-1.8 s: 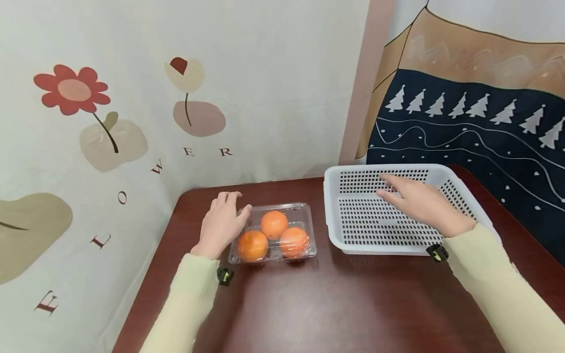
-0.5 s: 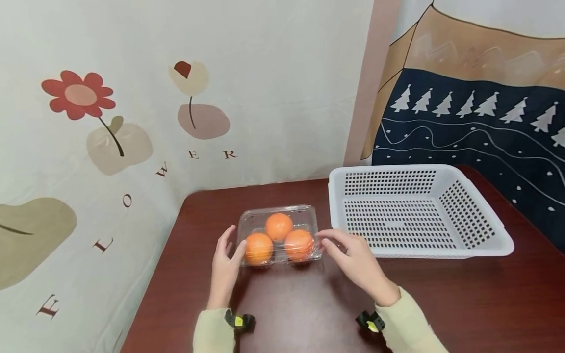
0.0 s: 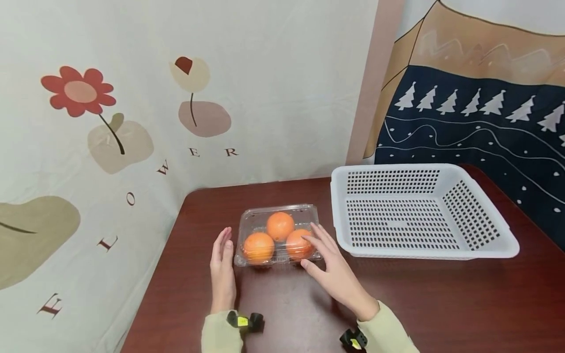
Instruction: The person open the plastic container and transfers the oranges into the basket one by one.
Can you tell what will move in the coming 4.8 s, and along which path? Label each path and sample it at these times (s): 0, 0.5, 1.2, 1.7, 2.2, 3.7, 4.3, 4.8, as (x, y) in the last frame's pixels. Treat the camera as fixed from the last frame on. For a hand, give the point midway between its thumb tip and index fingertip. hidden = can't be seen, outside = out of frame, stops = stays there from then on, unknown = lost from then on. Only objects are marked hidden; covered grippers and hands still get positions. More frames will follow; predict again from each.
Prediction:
left hand: (220, 237) (226, 236) (235, 239) (240, 243) (241, 246) (237, 245) stops
right hand: (294, 250) (304, 237) (300, 239) (300, 241) (301, 239) (301, 236) (300, 238) (304, 242)

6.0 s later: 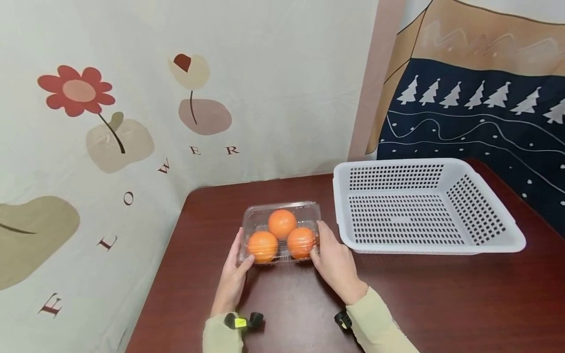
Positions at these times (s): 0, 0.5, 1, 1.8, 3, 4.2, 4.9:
left hand: (240, 243) (237, 241) (236, 239) (238, 233) (236, 230) stops
right hand: (311, 235) (308, 236) (308, 234) (308, 229) (310, 229) (308, 227) (308, 223)

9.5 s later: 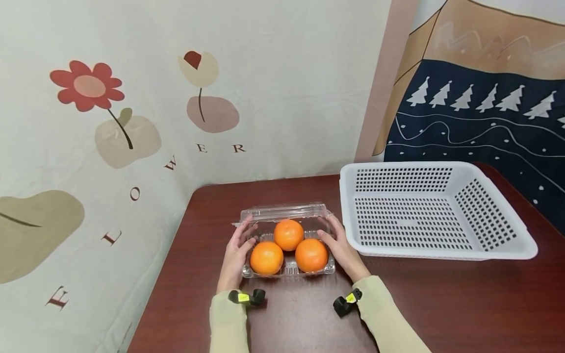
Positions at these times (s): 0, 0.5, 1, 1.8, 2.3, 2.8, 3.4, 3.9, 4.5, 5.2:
clear plastic clamshell container: (288, 241) (288, 241) (288, 241) (288, 231) (288, 229) stops

